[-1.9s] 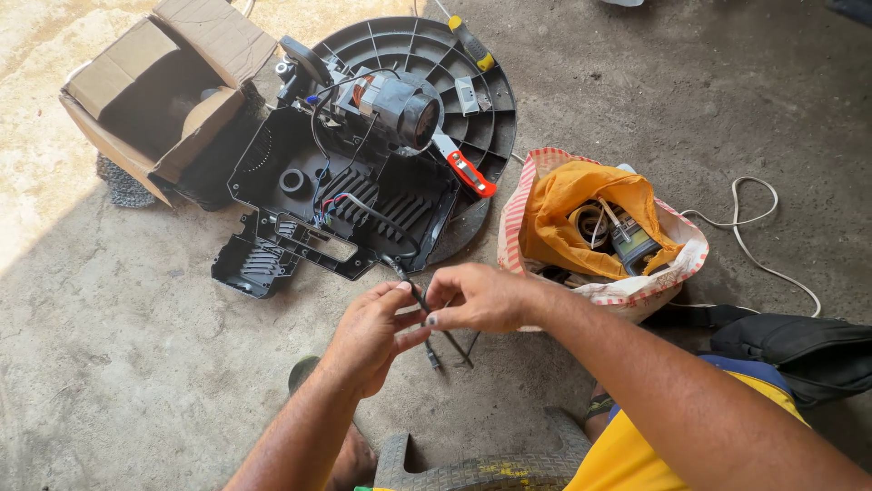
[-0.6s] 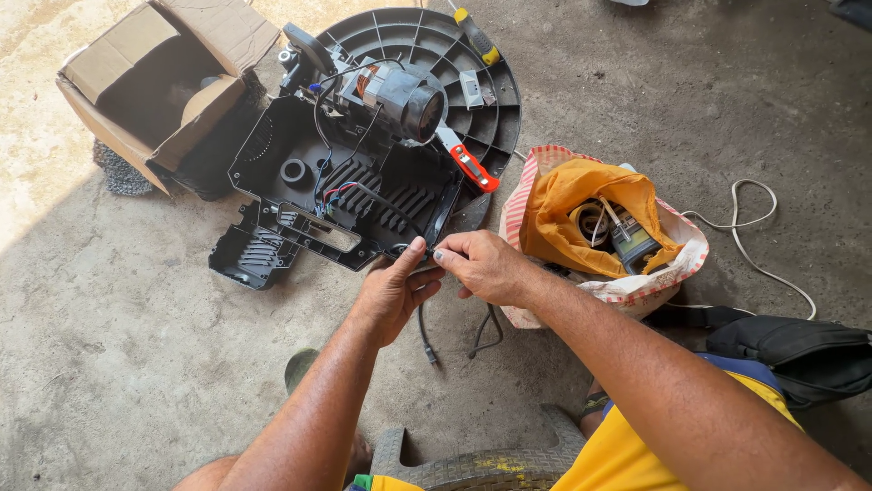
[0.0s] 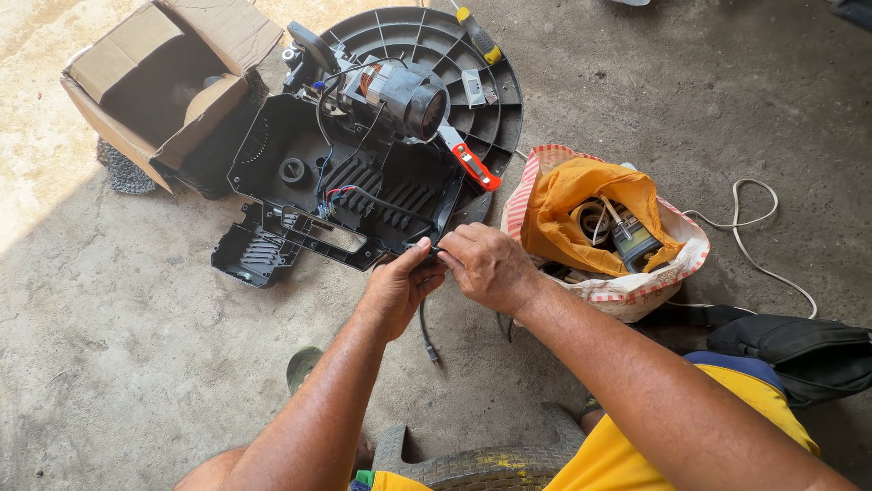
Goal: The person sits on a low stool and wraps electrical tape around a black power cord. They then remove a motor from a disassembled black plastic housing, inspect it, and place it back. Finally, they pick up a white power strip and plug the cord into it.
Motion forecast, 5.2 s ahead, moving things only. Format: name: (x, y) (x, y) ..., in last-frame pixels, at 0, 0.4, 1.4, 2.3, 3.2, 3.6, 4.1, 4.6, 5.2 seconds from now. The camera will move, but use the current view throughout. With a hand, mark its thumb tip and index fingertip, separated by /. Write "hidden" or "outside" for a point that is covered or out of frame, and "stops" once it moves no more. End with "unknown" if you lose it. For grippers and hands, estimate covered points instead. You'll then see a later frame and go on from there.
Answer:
black power cord: (435, 255) (438, 255) (437, 257) (439, 255) (448, 255) (439, 235) (504, 253) (504, 255) (456, 207)
left hand: (422, 242)/(436, 252) (427, 241)/(441, 256) (428, 248)/(439, 260) (434, 240)/(436, 254) (423, 232)/(440, 239) (411, 224)/(438, 244) (394, 240)/(428, 266) (420, 227)/(415, 215) (448, 214)/(449, 197)
right hand: (442, 254)/(445, 249) (443, 249)/(446, 263) (446, 257)/(449, 274) (447, 251)/(452, 253) (447, 233)/(453, 255) (444, 228)/(440, 252) (471, 200)/(467, 187) (461, 199)/(459, 201) (467, 208)/(461, 204)

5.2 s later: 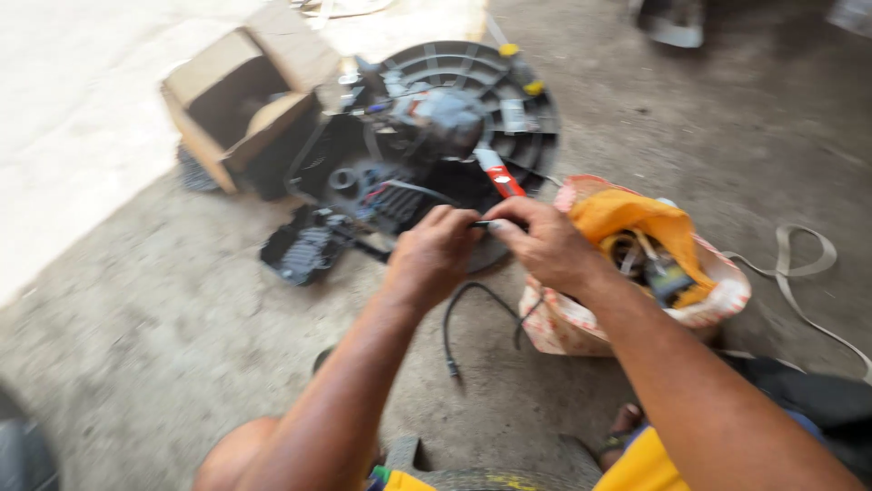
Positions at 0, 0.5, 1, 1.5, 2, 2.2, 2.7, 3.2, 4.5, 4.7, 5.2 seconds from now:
black power cord: (482, 224) (526, 269) (545, 240) stops
empty black plastic housing half: (305, 248) (305, 248) (305, 248) (283, 228) (255, 253) (200, 311) (196, 370) (267, 349) (305, 167) (45, 138) (286, 280)
left hand: (476, 229)/(478, 213) (458, 340)/(452, 311) (323, 315)/(324, 309) (305, 280)/(301, 270) (241, 279)/(241, 279) (186, 266)/(198, 276) (143, 294)/(170, 290) (198, 283)/(190, 273) (91, 261)/(184, 205) (1, 287)/(51, 229) (263, 314)/(274, 315)
right hand: (494, 225)/(488, 221) (488, 216)/(492, 188) (480, 336)/(462, 317) (522, 317)/(510, 305) (484, 319)/(471, 303) (454, 323)/(447, 307) (471, 350)/(464, 332) (484, 384)/(465, 302) (629, 250)/(590, 208) (604, 235)/(588, 213) (577, 333)/(570, 290)

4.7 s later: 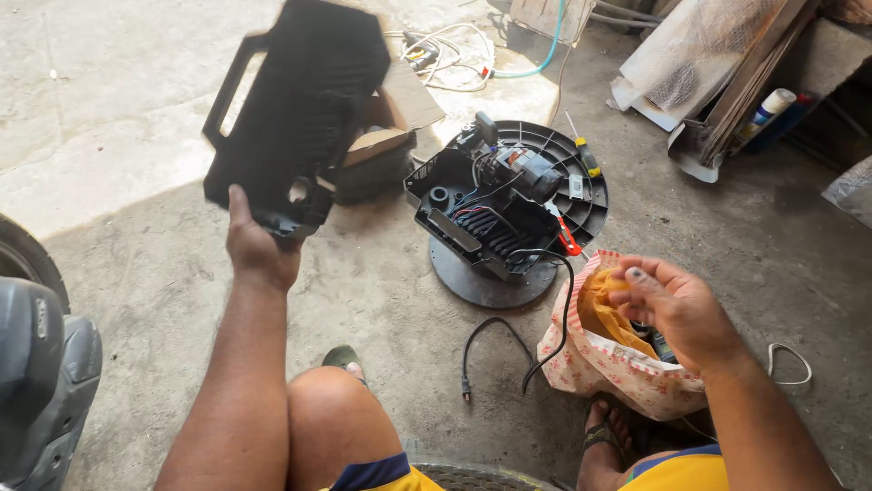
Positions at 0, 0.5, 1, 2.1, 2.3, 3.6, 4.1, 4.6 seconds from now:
empty black plastic housing half: (300, 116) (344, 276) (355, 253) stops
black plastic housing half with wiring: (480, 218) (480, 218) (480, 218) (484, 248) (487, 239) (461, 215) (472, 241) (469, 263)
left hand: (233, 191)/(263, 169) (318, 298)/(323, 303) (387, 225)/(386, 235) (424, 223)/(460, 243) (415, 224)/(453, 243) (452, 230)/(444, 228) (464, 259)/(440, 248) (456, 258)/(430, 272)
right hand: (625, 271)/(616, 261) (591, 352)/(590, 322) (578, 370)/(571, 339) (528, 281)/(524, 267) (529, 295)/(526, 276) (524, 233)/(527, 227) (495, 272)/(501, 265) (518, 200)/(555, 172)

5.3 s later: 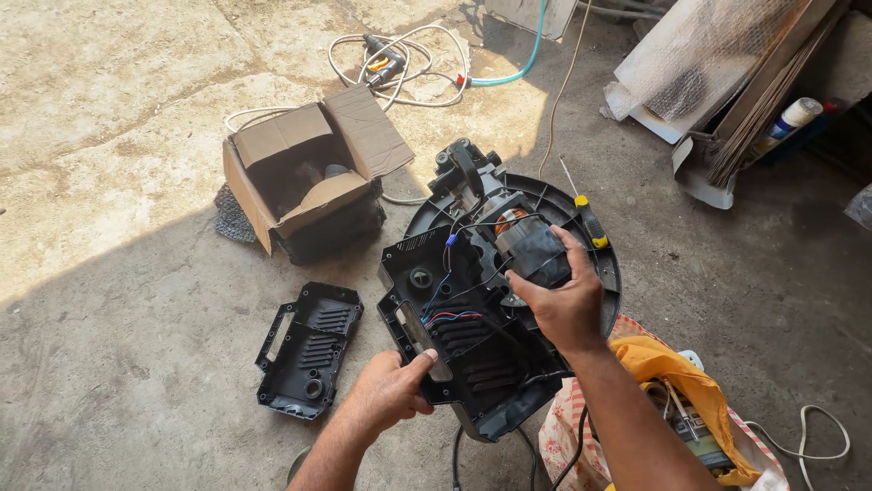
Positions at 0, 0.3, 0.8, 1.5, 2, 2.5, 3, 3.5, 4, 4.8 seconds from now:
black plastic housing half with wiring: (466, 341) (477, 368) stops
electric motor and pump assembly: (504, 222) (473, 275) (419, 330) (420, 318) (394, 187) (415, 250) (467, 286) (474, 293) (474, 290) (469, 284)
left hand: (427, 353)/(424, 386) (376, 280)/(406, 288) (394, 299)/(431, 303) (382, 315)/(426, 288) (398, 252)/(408, 242) (418, 261)/(411, 240) (455, 296)/(443, 284) (473, 296)/(442, 289) (483, 302)/(446, 278) (470, 289)/(445, 275)
right hand: (511, 278)/(547, 231) (500, 341)/(533, 281) (449, 428)/(452, 387) (489, 428)/(503, 340) unknown

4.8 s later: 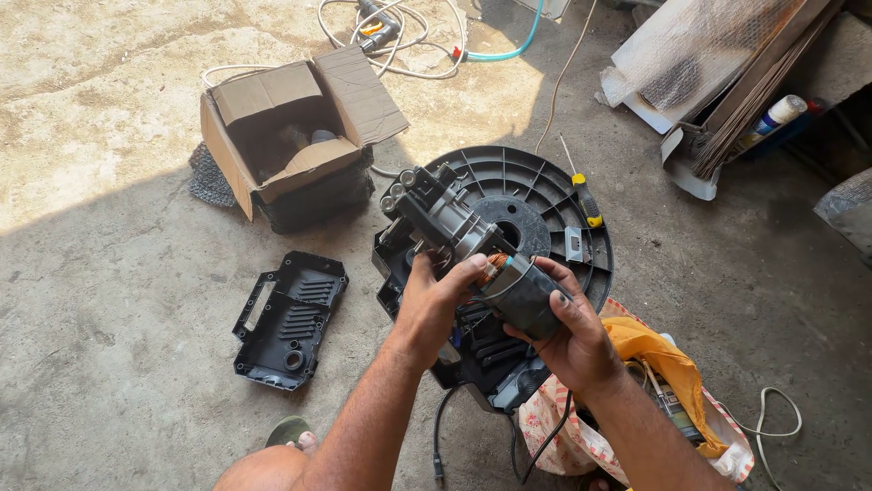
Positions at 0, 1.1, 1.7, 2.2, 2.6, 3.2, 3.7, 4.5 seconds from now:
black plastic housing half with wiring: (484, 348) (484, 348) (484, 348) (467, 294) (411, 306) (441, 281) (473, 276) (465, 286)
electric motor and pump assembly: (480, 255) (494, 236) (500, 219) (529, 205) (509, 205) (505, 215) (499, 214) (509, 219)
left hand: (479, 261)/(447, 249) (470, 247)/(442, 245) (467, 242)/(451, 219) (448, 269)/(379, 233) (416, 261)/(375, 227) (452, 245)/(428, 204) (424, 226)/(425, 196) (389, 217)/(400, 199)
right hand: (558, 294)/(536, 263) (578, 262)/(529, 260) (582, 254)/(533, 243) (598, 232)/(558, 222) (569, 238)/(544, 230) (552, 247)/(547, 242) (538, 275)/(546, 259) (519, 283)/(560, 237)

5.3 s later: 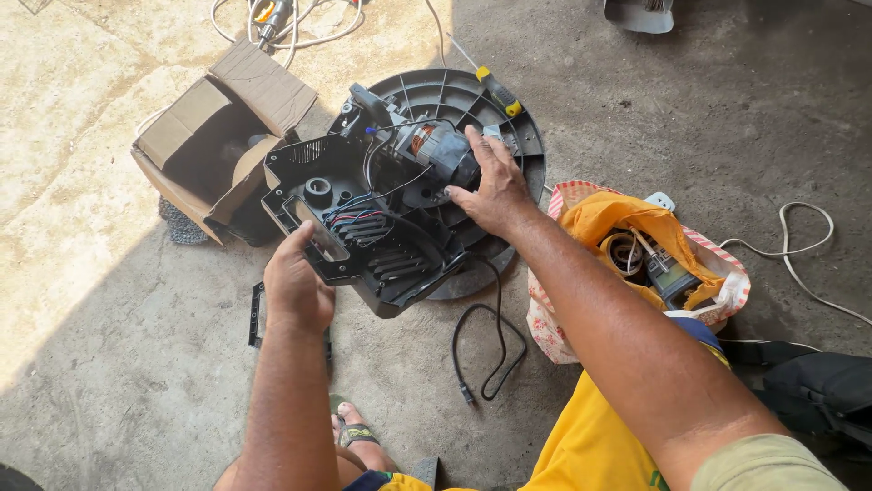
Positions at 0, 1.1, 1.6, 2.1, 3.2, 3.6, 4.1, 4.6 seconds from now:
black plastic housing half with wiring: (361, 229) (381, 197) (392, 198) (382, 200) (366, 219) stops
left hand: (307, 223)/(316, 218) (320, 209)/(319, 190) (334, 200)/(333, 188) (320, 202)/(323, 193) (269, 222)/(286, 224) (260, 244)/(255, 232) (307, 288)/(299, 275) (318, 294)/(306, 280)
right hand: (449, 192)/(473, 124) (446, 207)/(431, 202) (451, 199)/(427, 192) (434, 216)/(424, 207) (499, 184)/(498, 173) (478, 195)/(475, 167) (476, 195)/(473, 171) (472, 168)/(468, 164)

